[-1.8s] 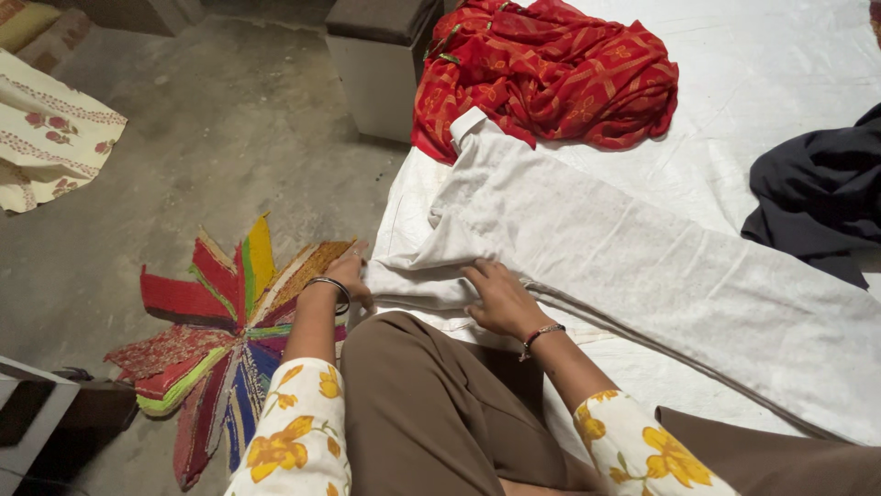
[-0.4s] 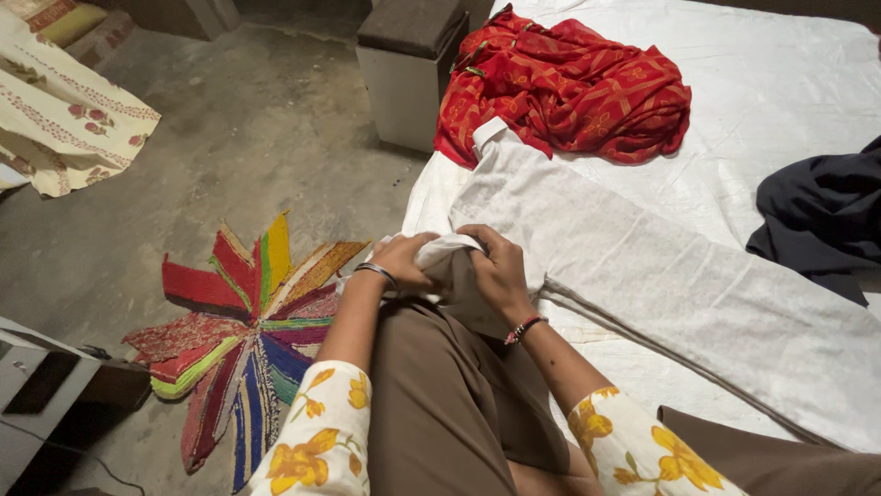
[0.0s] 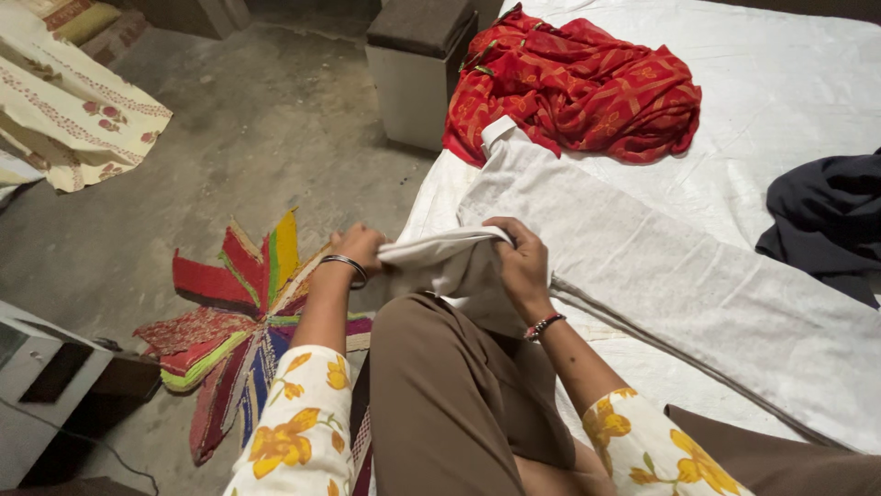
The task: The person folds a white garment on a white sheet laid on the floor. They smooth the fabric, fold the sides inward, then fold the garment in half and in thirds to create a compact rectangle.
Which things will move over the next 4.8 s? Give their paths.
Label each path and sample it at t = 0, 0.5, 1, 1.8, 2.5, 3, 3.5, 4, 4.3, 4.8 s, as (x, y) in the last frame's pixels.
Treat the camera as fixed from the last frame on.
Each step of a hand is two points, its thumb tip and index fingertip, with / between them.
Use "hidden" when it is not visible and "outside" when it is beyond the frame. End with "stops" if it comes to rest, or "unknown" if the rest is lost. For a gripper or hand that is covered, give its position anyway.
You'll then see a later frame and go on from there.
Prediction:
white long-sleeved garment: (613, 255) (622, 259) (627, 264) (635, 264) (645, 267) (648, 273) (650, 271) (657, 268) (661, 268) (636, 298)
left hand: (397, 272)/(396, 247) (397, 200)/(412, 183) (452, 231)/(443, 154) (468, 210)/(461, 179) (468, 202)/(473, 188) (478, 213)/(481, 183) (485, 219)/(481, 198) (483, 201)/(493, 184) (487, 198)/(501, 181) (490, 199)/(527, 143)
right hand: (499, 242)/(486, 227) (492, 252)/(502, 222) (507, 220)/(496, 201) (545, 235)/(512, 211) (556, 226)/(558, 211) (578, 211)/(561, 216) (548, 272)/(560, 278) (546, 270)/(537, 207) (531, 274)/(523, 204) (536, 228)/(544, 204)

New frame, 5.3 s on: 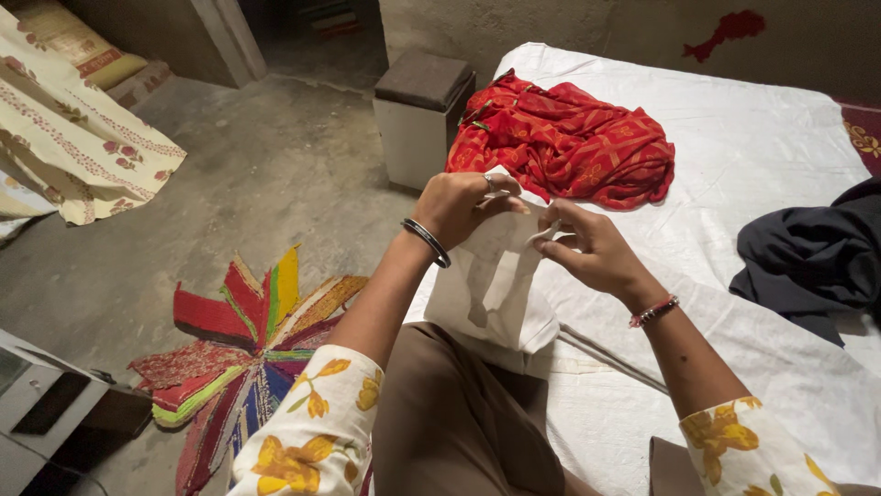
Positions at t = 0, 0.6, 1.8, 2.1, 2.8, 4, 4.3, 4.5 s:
white long-sleeved garment: (613, 317) (612, 316) (611, 318) (577, 310) (640, 298) (625, 315) (621, 316) (597, 316)
left hand: (518, 204)/(514, 186) (525, 195)/(504, 191) (504, 211)/(502, 199) (515, 207)/(504, 195) (490, 171)/(479, 200) (469, 163)/(455, 200) (471, 169)/(453, 207) (468, 170)/(452, 206)
right hand: (538, 247)/(542, 231) (540, 225)/(559, 215) (541, 226)/(545, 182) (539, 219)/(547, 181) (537, 218)/(542, 207) (553, 281)/(523, 252) (529, 263)/(533, 249) (519, 250)/(532, 239)

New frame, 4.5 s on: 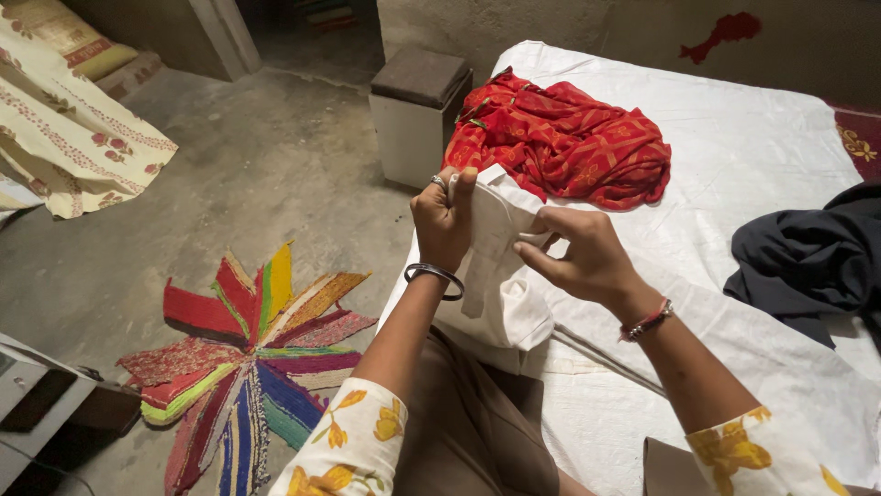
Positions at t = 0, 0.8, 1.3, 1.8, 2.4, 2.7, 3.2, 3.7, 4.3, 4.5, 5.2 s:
white long-sleeved garment: (599, 317) (583, 313) (654, 305) (648, 303) stops
left hand: (471, 168)/(453, 204) (450, 166)/(462, 172) (450, 162)/(465, 180) (450, 157)/(472, 183) (501, 274)/(504, 228) (497, 271)/(479, 251) (473, 276)/(468, 255) (471, 276)/(479, 246) (486, 248)/(480, 220) (486, 255)/(478, 224) (474, 268)/(476, 244)
right hand: (521, 250)/(534, 238) (526, 232)/(540, 174) (529, 228)/(533, 210) (508, 243)/(520, 215) (507, 253)/(509, 230) (546, 260)/(545, 256) (546, 286)/(546, 280) (547, 274)/(533, 249) (530, 234)/(541, 198) (522, 228)/(519, 209) (517, 254)/(509, 229)

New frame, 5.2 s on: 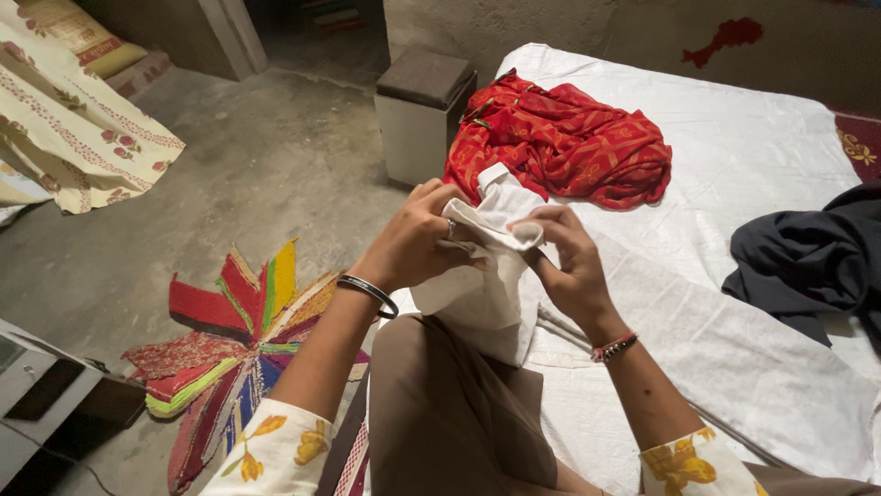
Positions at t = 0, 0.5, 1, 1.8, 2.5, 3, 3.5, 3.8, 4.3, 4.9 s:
white long-sleeved garment: (641, 300) (652, 298) (648, 301) (644, 300) (645, 300) (652, 297) (661, 294) (663, 295) (650, 296) (651, 294)
left hand: (478, 264)/(480, 241) (478, 262)/(482, 236) (478, 253)/(472, 233) (480, 264)/(474, 260) (479, 262)/(490, 243) (496, 224)/(508, 198) (502, 219)/(530, 143) (503, 217)/(524, 188) (500, 204)/(500, 190) (499, 200)/(524, 184)
right hand: (520, 251)/(512, 227) (522, 241)/(506, 216) (509, 235)/(517, 214) (517, 245)/(513, 222) (509, 243)/(509, 225) (505, 203)/(489, 188) (506, 207)/(492, 201) (515, 206)/(490, 195) (512, 210)/(493, 199) (539, 206)/(505, 205)

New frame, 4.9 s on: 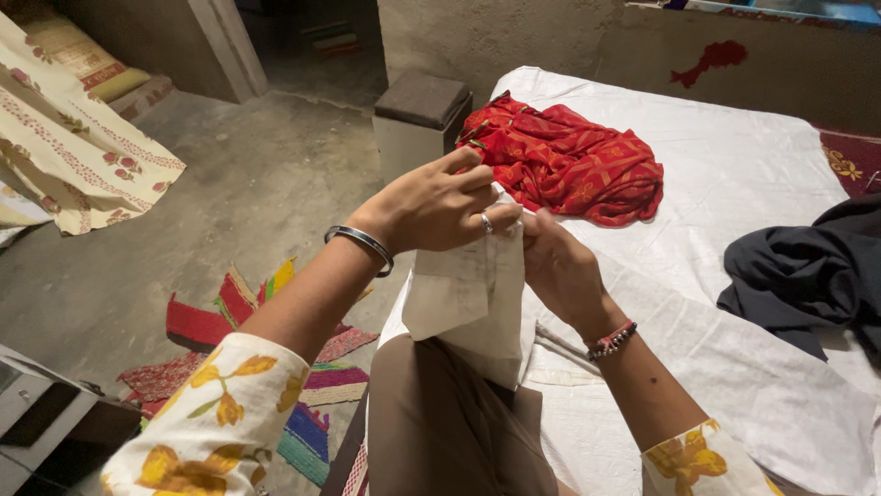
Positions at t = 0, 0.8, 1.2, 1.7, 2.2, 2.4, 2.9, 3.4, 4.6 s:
white long-sleeved garment: (644, 311) (643, 311) (645, 312) (574, 321) (584, 303) (580, 296) (617, 296) (614, 289) (600, 279)
left hand: (493, 220)/(517, 204) (499, 222)/(481, 197) (505, 216)/(492, 182) (510, 215)/(486, 205) (530, 170)/(516, 157) (533, 151)/(514, 101) (483, 274)/(487, 237) (474, 254)/(465, 242) (499, 262)/(498, 248)
right hand: (532, 225)/(499, 224) (523, 239)/(512, 226) (520, 244)/(502, 216) (517, 239)/(501, 208) (500, 210)/(495, 171) (509, 183)/(503, 163) (586, 50)/(593, 38) (655, 58)/(665, 53) (652, 126)/(659, 125)

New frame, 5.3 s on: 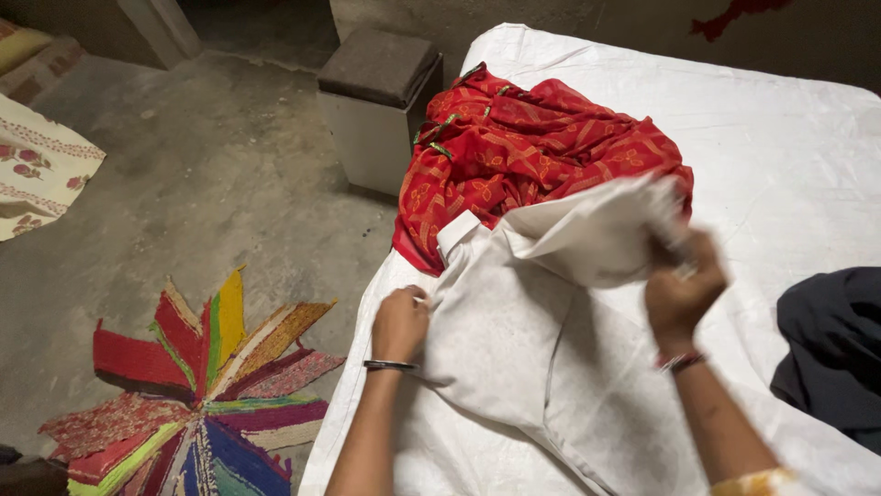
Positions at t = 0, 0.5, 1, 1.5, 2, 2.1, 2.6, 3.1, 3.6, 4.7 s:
white long-sleeved garment: (599, 372) (607, 381) (613, 384) (604, 382) (601, 370) (602, 367) (602, 360) (578, 386) (602, 367) (618, 360)
left hand: (433, 300)/(423, 294) (423, 310)/(409, 326) (434, 332)/(420, 317) (439, 338)/(441, 309) (441, 343)/(432, 320) (437, 332)/(425, 328) (490, 337)/(490, 316) (494, 299)/(497, 301) (521, 232)/(546, 244) (534, 154)/(542, 156)
right hand: (659, 238)/(660, 230) (543, 395)/(525, 364) (555, 360)/(561, 343) (693, 250)/(717, 241) (731, 105)/(736, 101) (711, 108)/(713, 105) (679, 137)/(684, 136) (571, 299)/(565, 276) (679, 158)/(683, 153) (640, 189)/(639, 177)

